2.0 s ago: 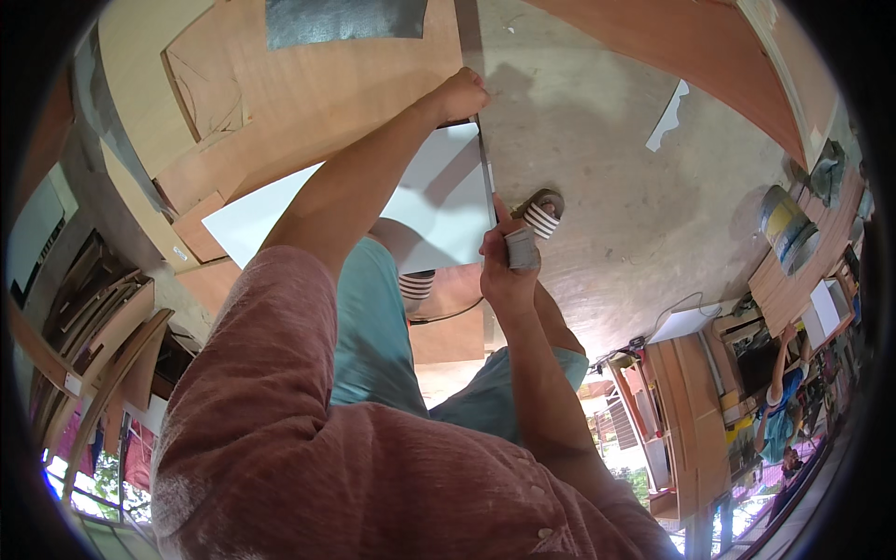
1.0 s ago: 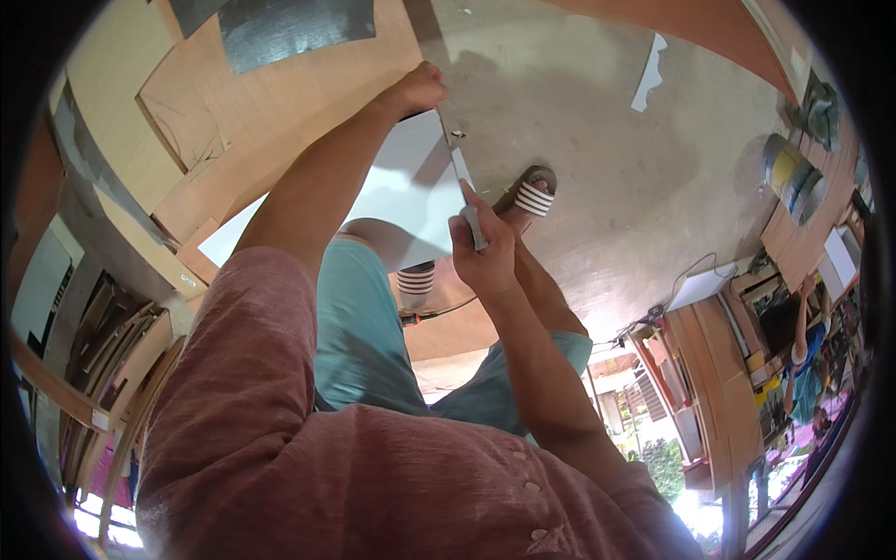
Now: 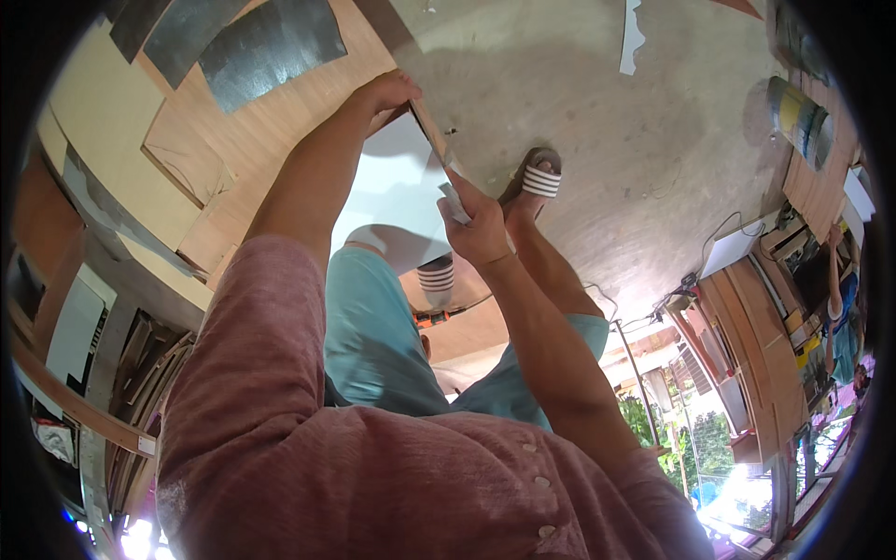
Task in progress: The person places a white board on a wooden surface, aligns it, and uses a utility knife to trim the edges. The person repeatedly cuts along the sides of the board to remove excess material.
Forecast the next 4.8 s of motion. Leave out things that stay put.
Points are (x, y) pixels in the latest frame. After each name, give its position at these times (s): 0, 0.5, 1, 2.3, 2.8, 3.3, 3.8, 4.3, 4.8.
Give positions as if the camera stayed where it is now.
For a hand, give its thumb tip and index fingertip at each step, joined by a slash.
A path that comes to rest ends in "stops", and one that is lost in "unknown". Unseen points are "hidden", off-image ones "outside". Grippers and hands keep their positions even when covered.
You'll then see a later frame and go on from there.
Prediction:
long flat metal file: (434, 143) (431, 132) (428, 122) (443, 186) (435, 171) (443, 181) (439, 172) (440, 168) (448, 193)
small grey block with red label: (455, 203) (468, 190) (458, 191) (456, 294) (438, 261) (452, 288) (444, 258) (443, 254) (449, 292)
left hand: (422, 96)/(413, 88) (418, 79)/(425, 76) (410, 72)/(419, 71) (407, 128)/(417, 134) (403, 121)/(410, 122) (407, 132)/(412, 133) (407, 128)/(411, 128) (408, 124)/(409, 124) (415, 146)/(420, 148)
right hand: (446, 203)/(449, 173) (443, 198)/(449, 169) (445, 191)/(449, 155) (450, 284)/(460, 273) (447, 261)/(452, 243) (449, 286)/(462, 268) (448, 268)/(455, 250) (444, 263)/(455, 246) (450, 288)/(461, 276)

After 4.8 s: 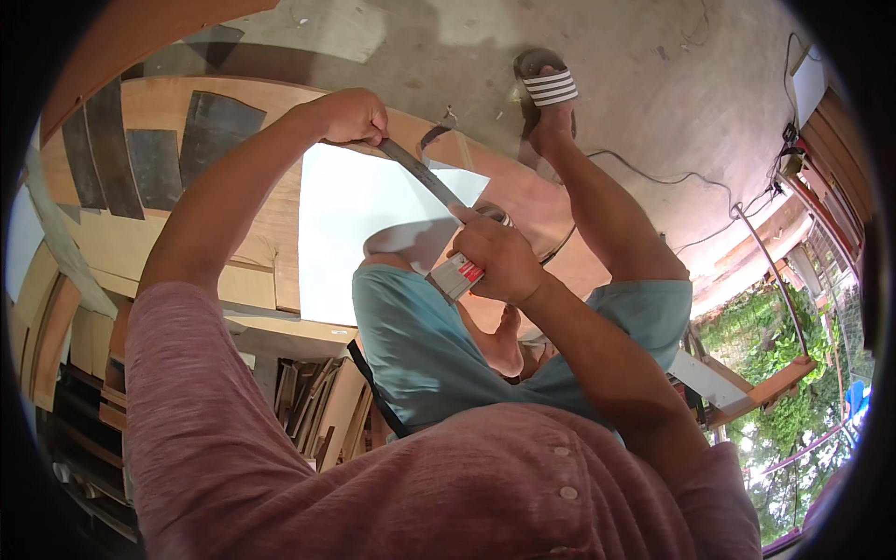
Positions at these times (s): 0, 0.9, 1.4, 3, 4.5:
long flat metal file: (419, 171) (411, 162) (416, 167) (440, 172) (591, 58)
small grey block with red label: (456, 274) (438, 250) (441, 259) (467, 262) (653, 113)
left hand: (373, 143)/(380, 141) (371, 139)/(374, 136) (376, 140)/(377, 137) (392, 149)/(396, 143) (432, 207)/(405, 164)
right hand: (462, 268)/(460, 254) (457, 248)/(450, 228) (458, 255)/(459, 241) (481, 259)/(476, 244) (605, 107)/(594, 111)

